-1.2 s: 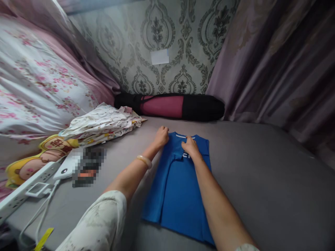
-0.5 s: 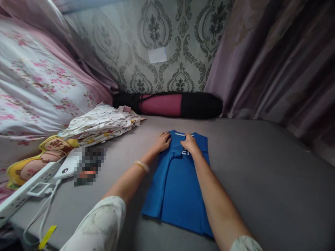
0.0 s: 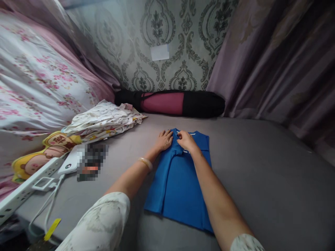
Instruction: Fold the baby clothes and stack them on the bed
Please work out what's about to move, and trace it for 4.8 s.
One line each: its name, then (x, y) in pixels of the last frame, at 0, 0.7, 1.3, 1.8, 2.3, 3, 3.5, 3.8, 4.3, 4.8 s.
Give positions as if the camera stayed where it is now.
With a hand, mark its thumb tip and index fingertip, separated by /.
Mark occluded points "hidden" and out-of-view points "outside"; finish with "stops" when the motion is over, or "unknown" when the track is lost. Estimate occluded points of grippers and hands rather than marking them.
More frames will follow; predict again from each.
left hand: (172, 137)/(173, 132) (170, 133)/(172, 132) (168, 132)/(170, 129) (163, 147)/(166, 140) (169, 203)/(171, 182) (164, 199)/(168, 185) (155, 193)/(161, 183) (149, 183)/(157, 173) (171, 199)/(170, 175) (166, 216)/(172, 200)
right hand: (179, 140)/(176, 135) (174, 145)/(170, 145) (167, 142)/(170, 134) (165, 143)/(170, 136) (161, 137)/(167, 131) (161, 140)/(166, 133) (168, 140)/(172, 135) (195, 170)/(199, 157) (193, 194)/(199, 174) (189, 229)/(184, 204)

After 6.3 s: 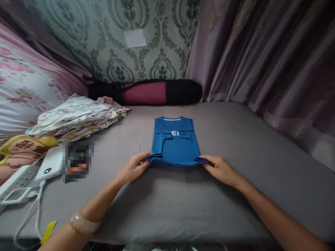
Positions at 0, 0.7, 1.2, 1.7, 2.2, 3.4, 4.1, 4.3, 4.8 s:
left hand: (153, 160)/(157, 160) (154, 150)/(153, 149) (157, 152)/(158, 147) (171, 161)/(171, 149) (168, 160)/(166, 148) (171, 166)/(174, 153) (169, 162)/(172, 161) (168, 160)/(171, 158) (152, 158)/(163, 151)
right hand: (202, 162)/(194, 158) (200, 155)/(197, 148) (196, 155)/(190, 151) (176, 168)/(171, 156) (185, 160)/(183, 148) (179, 167)/(173, 155) (182, 166)/(177, 155) (192, 162)/(182, 151) (203, 160)/(187, 150)

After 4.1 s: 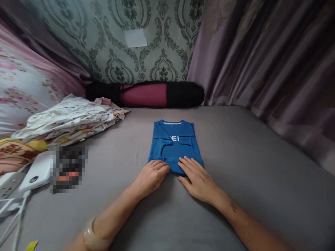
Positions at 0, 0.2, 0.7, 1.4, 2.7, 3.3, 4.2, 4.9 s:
blue baby shirt: (175, 146) (175, 145) (175, 145) (178, 171) (177, 147) stops
left hand: (168, 172)/(172, 171) (167, 170)/(171, 167) (150, 166)/(162, 158) (141, 202)/(161, 191) (156, 137)/(156, 137) (157, 136)/(154, 138) (158, 137)/(153, 136) (174, 143)/(171, 135)
right hand: (182, 177)/(177, 163) (193, 172)/(182, 159) (205, 169)/(188, 158) (225, 202)/(200, 189) (195, 137)/(197, 138) (195, 137)/(197, 140) (195, 136)/(197, 138) (176, 145)/(173, 136)

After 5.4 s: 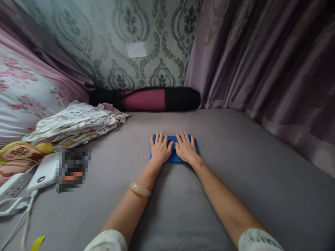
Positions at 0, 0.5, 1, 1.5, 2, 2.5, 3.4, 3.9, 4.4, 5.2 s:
left hand: (172, 143)/(167, 135) (169, 142)/(162, 135) (163, 141)/(158, 136) (151, 134)/(155, 134) (139, 133)/(146, 132) (138, 133)/(145, 133) (140, 133)/(147, 132) (161, 136)/(163, 136) (167, 144)/(165, 137) (163, 137)/(164, 137)
right hand: (176, 144)/(176, 135) (180, 142)/(182, 134) (185, 141)/(189, 135) (177, 143)/(179, 135) (164, 144)/(166, 136) (154, 144)/(157, 136) (150, 146)/(152, 137) (163, 144)/(166, 137) (175, 142)/(179, 135) (185, 136)/(184, 137)

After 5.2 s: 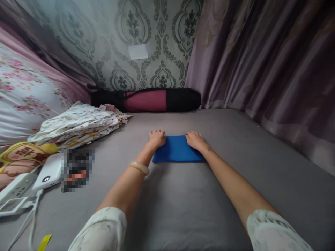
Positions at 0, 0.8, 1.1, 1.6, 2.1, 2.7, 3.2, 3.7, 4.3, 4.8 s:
blue baby shirt: (177, 149) (178, 149) (177, 140) (175, 140) (174, 143) stops
left hand: (165, 138)/(166, 137) (163, 139)/(163, 136) (163, 128)/(165, 125) (157, 147)/(165, 143) (158, 150)/(163, 149) (172, 141)/(169, 134) (173, 138)/(171, 132) (172, 138)/(168, 132) (166, 137)/(159, 132) (160, 131)/(158, 131)
right hand: (186, 136)/(186, 137) (190, 138)/(186, 134) (193, 128)/(187, 125) (194, 144)/(186, 146) (193, 148)/(186, 149) (174, 142)/(172, 135) (175, 139)/(172, 132) (177, 138)/(177, 131) (183, 136)/(187, 130) (178, 137)/(181, 130)

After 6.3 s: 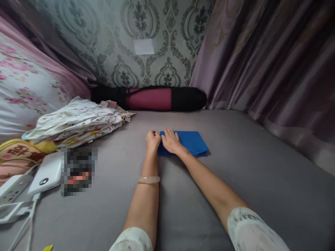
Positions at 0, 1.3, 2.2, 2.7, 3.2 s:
blue baby shirt: (182, 143) (181, 144) (241, 150) (282, 157) (285, 157)
left hand: (157, 132)/(157, 132) (166, 141)/(163, 142) (223, 138)/(223, 133) (261, 158)/(259, 144) (263, 162)/(257, 148)
right hand: (164, 136)/(166, 129) (196, 140)/(198, 142) (261, 151)/(262, 151) (309, 156)/(302, 150) unknown

